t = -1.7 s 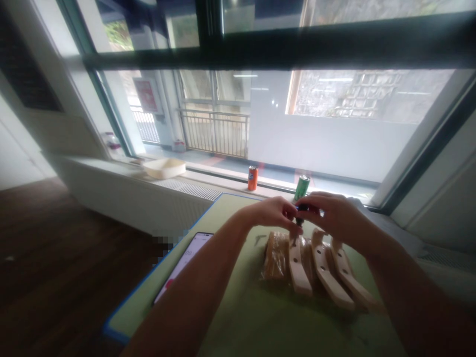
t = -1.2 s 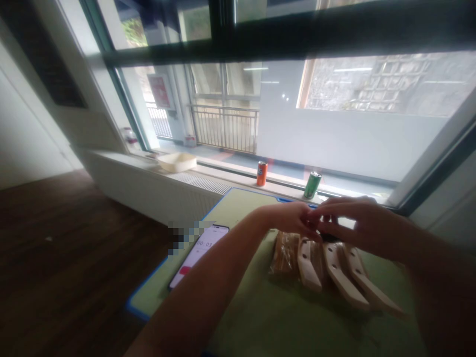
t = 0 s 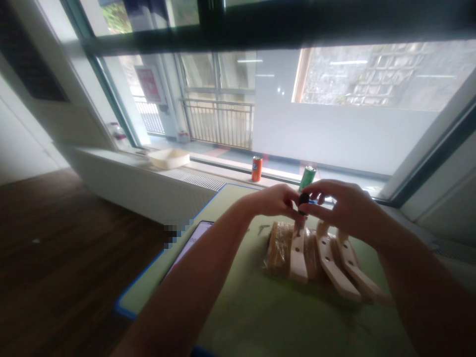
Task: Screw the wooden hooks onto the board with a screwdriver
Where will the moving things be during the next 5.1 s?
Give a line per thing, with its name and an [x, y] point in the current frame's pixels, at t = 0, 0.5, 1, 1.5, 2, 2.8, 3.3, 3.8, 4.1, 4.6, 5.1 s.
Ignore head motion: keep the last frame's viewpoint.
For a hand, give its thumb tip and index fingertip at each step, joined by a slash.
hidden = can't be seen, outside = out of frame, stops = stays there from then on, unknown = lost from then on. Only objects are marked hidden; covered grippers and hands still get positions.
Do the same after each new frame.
black-handled screwdriver: [303, 203] [301, 208] [301, 208] [304, 216] [303, 215] [305, 213] [305, 210] [306, 211] [306, 209] [306, 209] [311, 210]
left hand: [304, 221]/[306, 216] [301, 225]/[304, 214] [300, 223]/[307, 219] [294, 219]/[307, 217] [301, 223]/[307, 217] [302, 208]/[308, 206] [307, 219]/[311, 216] [308, 224]/[308, 216] [306, 221]/[310, 219] [309, 222]/[311, 217] [313, 229]/[314, 227]
right hand: [304, 206]/[302, 196] [300, 206]/[299, 203] [308, 207]/[299, 199] [310, 212]/[302, 205] [311, 212]/[301, 203] [302, 206]/[310, 204] [307, 206]/[306, 200] [305, 207]/[305, 205] [310, 206]/[306, 202] [307, 204]/[311, 210] [303, 205]/[317, 209]

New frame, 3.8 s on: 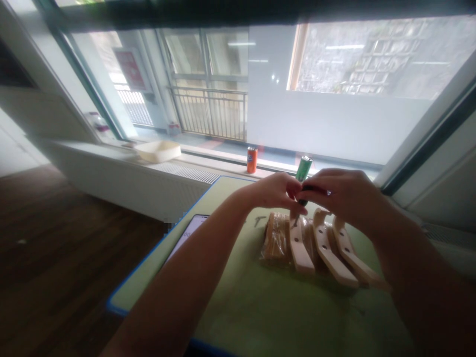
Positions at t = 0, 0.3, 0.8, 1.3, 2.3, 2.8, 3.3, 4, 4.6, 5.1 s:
left hand: [306, 214]/[305, 205] [303, 211]/[308, 209] [307, 212]/[308, 207] [310, 219]/[312, 217] [302, 217]/[306, 215] [304, 214]/[308, 205] [299, 213]/[308, 209] [305, 217]/[307, 210] [305, 214]/[307, 208] [301, 213]/[303, 211]
right hand: [303, 197]/[303, 194] [308, 195]/[303, 191] [305, 194]/[308, 199] [301, 195]/[315, 198] [305, 200]/[303, 194] [297, 194]/[307, 194] [306, 197]/[298, 191] [301, 199]/[308, 199] [301, 191]/[317, 199] [310, 195]/[301, 192]

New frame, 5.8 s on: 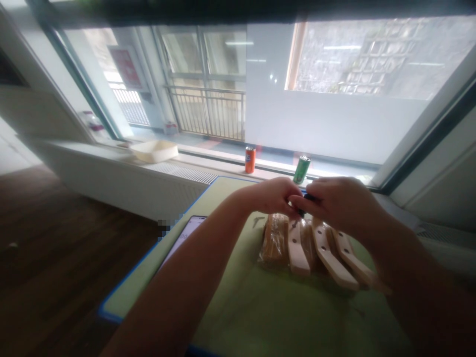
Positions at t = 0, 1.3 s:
black-handled screwdriver: [303, 206] [362, 243]
left hand: [299, 219]/[300, 215] [296, 224]/[293, 205]
right hand: [294, 199]/[313, 205] [355, 221]/[353, 228]

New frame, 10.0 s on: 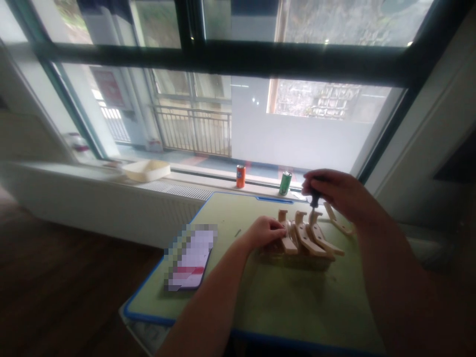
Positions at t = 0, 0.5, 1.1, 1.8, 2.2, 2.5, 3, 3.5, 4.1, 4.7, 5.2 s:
black-handled screwdriver: [315, 199] [294, 209] [296, 211] [292, 212] stops
left hand: [286, 233]/[286, 233] [279, 223]/[281, 221] [290, 221]/[287, 215] [281, 223]/[287, 217] [281, 223]/[286, 217] [280, 223]/[286, 218] [278, 222]/[285, 217] [282, 230]/[289, 224] [283, 229]/[290, 224] [293, 223]/[292, 224] [286, 237]/[288, 234]
right hand: [315, 186]/[309, 179] [297, 201]/[293, 198] [296, 203]/[291, 201] [293, 203]/[288, 200] stops

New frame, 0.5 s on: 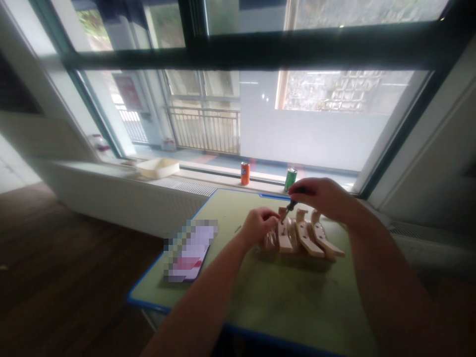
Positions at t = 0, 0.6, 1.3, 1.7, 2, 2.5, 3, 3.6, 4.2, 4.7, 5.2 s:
left hand: [277, 220]/[281, 219] [288, 218]/[286, 213] [279, 220]/[286, 214] [279, 220]/[286, 214] [279, 220]/[285, 215] [277, 219]/[285, 214] [281, 227]/[289, 221] [282, 226]/[290, 221] [290, 221]/[291, 221] [284, 234]/[287, 231] [286, 234]/[288, 233]

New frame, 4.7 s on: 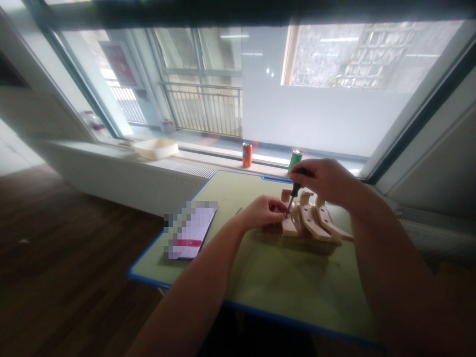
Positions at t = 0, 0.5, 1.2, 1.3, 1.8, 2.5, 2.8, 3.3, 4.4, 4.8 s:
left hand: [286, 217]/[289, 214] [289, 217]/[290, 215] [289, 218]/[291, 216] [289, 218]/[291, 216] [289, 218]/[292, 216] [289, 218]/[292, 217] [289, 218]/[293, 217] [289, 219]/[293, 216] [288, 216]/[293, 214] [287, 201]/[289, 200]
right hand: [293, 177]/[291, 178] [293, 177]/[291, 178] [292, 178]/[289, 178] [292, 179]/[288, 178] [290, 182]/[287, 181] [292, 178]/[297, 184] [292, 174]/[286, 171] [293, 173]/[283, 169] [293, 175]/[285, 169] [292, 172]/[288, 169]

